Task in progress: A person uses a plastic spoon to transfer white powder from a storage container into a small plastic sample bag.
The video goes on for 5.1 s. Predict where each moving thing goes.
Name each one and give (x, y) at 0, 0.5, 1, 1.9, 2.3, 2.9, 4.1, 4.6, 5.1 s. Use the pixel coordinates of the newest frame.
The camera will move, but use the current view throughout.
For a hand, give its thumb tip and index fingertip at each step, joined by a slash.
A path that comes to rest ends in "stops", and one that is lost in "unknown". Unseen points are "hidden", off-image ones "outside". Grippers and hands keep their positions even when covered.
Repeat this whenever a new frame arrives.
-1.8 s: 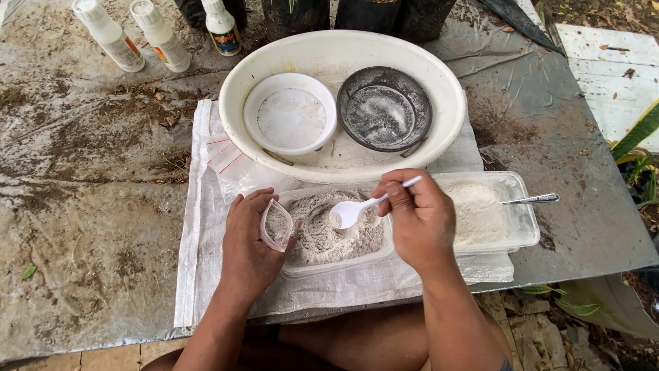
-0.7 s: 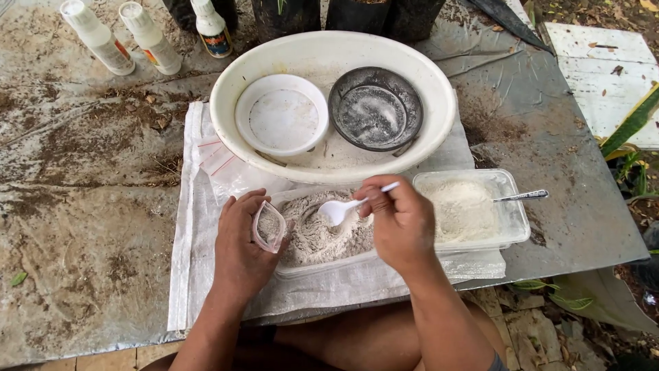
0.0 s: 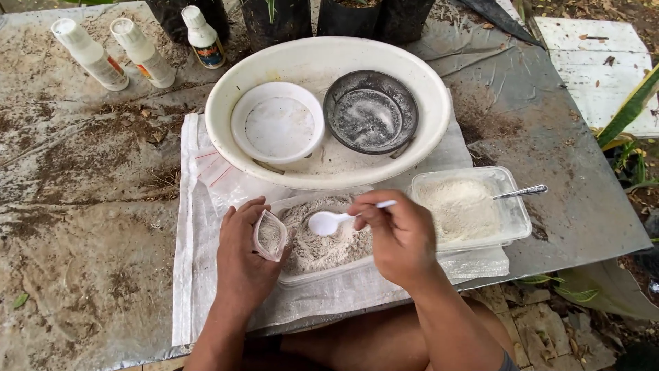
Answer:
white plastic spoon: (346, 216) (352, 210) (303, 226) (356, 209) (310, 222) (349, 210) stops
small clear zip bag of powder: (270, 235) (270, 235) (271, 234) (262, 232) (265, 234) (264, 233) (261, 234) (245, 234) (234, 235)
left hand: (293, 240)/(265, 207) (292, 241)/(267, 208) (293, 239)/(267, 210) (287, 238)/(254, 201) (289, 241)/(258, 204) (274, 266)/(246, 196) (233, 229)/(262, 223) (214, 226)/(240, 219) (199, 234)/(225, 220)
right hand: (365, 208)/(361, 203) (366, 192)/(360, 196) (329, 236)/(316, 232) (374, 190)/(369, 192) (339, 228)/(332, 217) (365, 196)/(359, 195) (319, 231)/(337, 196) (266, 245)/(260, 248) (278, 244)/(261, 250)

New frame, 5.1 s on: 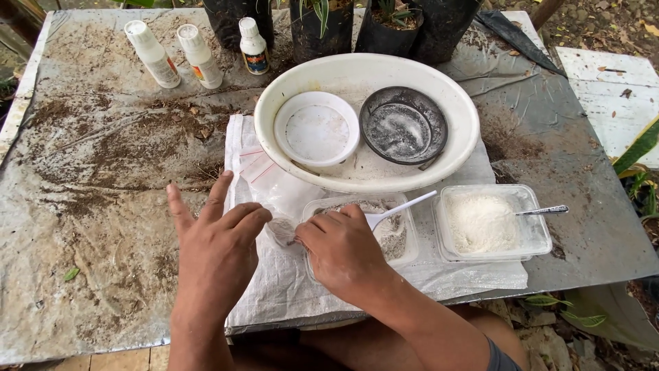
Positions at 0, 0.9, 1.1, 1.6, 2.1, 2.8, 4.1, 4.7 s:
small clear zip bag of powder: (281, 229) (296, 233) (295, 235) (289, 231) (301, 233) stops
left hand: (250, 225)/(272, 214) (321, 252)/(295, 208) (318, 234)/(298, 212) (307, 232)/(291, 210) (322, 232)/(297, 209) (320, 238)/(299, 216) (319, 232)/(292, 209) (320, 231)/(292, 212)
right hand: (320, 240)/(306, 244) (373, 226)/(382, 197) (422, 207)/(442, 180) (390, 217)/(391, 204) (404, 200)/(399, 198) (413, 205)/(412, 198) (400, 214)/(394, 212) (401, 202)/(398, 202)

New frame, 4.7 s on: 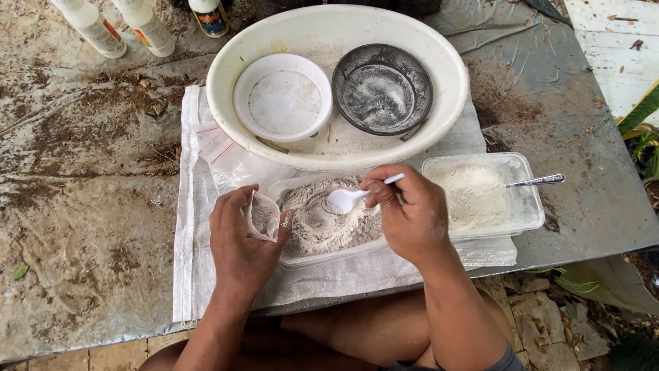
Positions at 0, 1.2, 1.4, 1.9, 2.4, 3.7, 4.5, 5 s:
white plastic spoon: (360, 194) (358, 194) (350, 196) (345, 194) (337, 203) (357, 197) (305, 214) (341, 208)
right hand: (371, 178)/(367, 178) (371, 184)/(367, 181) (361, 183)/(357, 181) (381, 186)/(376, 177) (348, 193)/(343, 192) (364, 181)/(361, 179) (324, 236)/(323, 220) (353, 198)/(346, 193)

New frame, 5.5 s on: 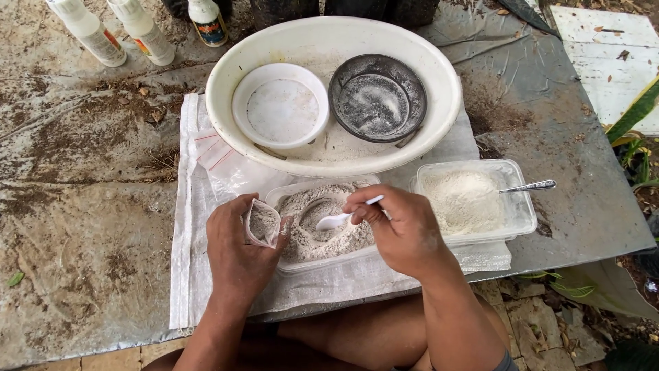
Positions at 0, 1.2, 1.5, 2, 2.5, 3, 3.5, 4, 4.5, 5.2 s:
white plastic spoon: (347, 215) (361, 203) (353, 203) (368, 193) (300, 229) (355, 200) (349, 203) (355, 205) (349, 202) (300, 232)
left hand: (285, 222)/(252, 200) (284, 222)/(251, 200) (284, 222)/(252, 199) (284, 229)/(253, 203) (283, 237)/(261, 200) (288, 228)/(256, 198) (288, 228)/(256, 199) (289, 229)/(256, 201) (290, 228)/(256, 199) (287, 237)/(260, 200)
right hand: (355, 205)/(348, 203) (363, 203)/(357, 195) (359, 196)/(355, 191) (398, 175)/(392, 171) (321, 255)/(320, 243) (369, 188)/(363, 186) (390, 189)/(382, 183) (371, 197)/(362, 198) (364, 184)/(358, 183) (314, 251)/(313, 239)

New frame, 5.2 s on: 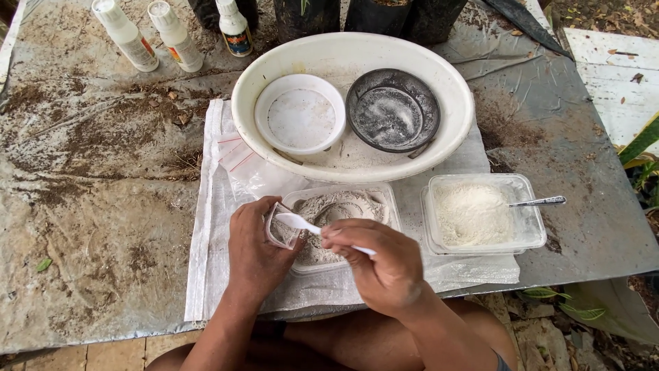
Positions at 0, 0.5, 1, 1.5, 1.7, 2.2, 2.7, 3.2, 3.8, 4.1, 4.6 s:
white plastic spoon: (318, 231) (359, 211) (366, 208) (329, 217) (299, 232) (297, 235) (297, 238) (300, 240) (319, 244) (310, 242) (313, 243)
right hand: (331, 250)/(331, 238) (367, 201)/(360, 199) (379, 192)/(372, 194) (358, 224)/(351, 213) (322, 249)/(309, 246) (307, 262)/(304, 255) (313, 261)/(304, 253) (306, 266)/(303, 259) (343, 257)/(331, 252) (329, 258)/(316, 248) (335, 262)/(322, 252)

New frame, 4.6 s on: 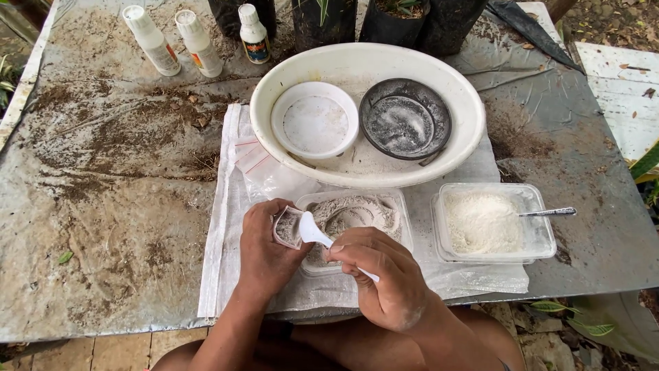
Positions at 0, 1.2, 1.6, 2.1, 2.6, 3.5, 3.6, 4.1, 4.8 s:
white plastic spoon: (329, 243) (381, 216) (373, 212) (380, 208) (328, 231) (384, 213) (380, 213) (378, 207) (377, 214)
right hand: (349, 263)/(337, 252) (403, 218)/(395, 207) (387, 202)/(384, 190) (407, 189)/(408, 177) (350, 243)/(348, 238) (395, 204)/(393, 197) (391, 202)/(389, 196) (407, 192)/(407, 182) (404, 215)/(395, 207)

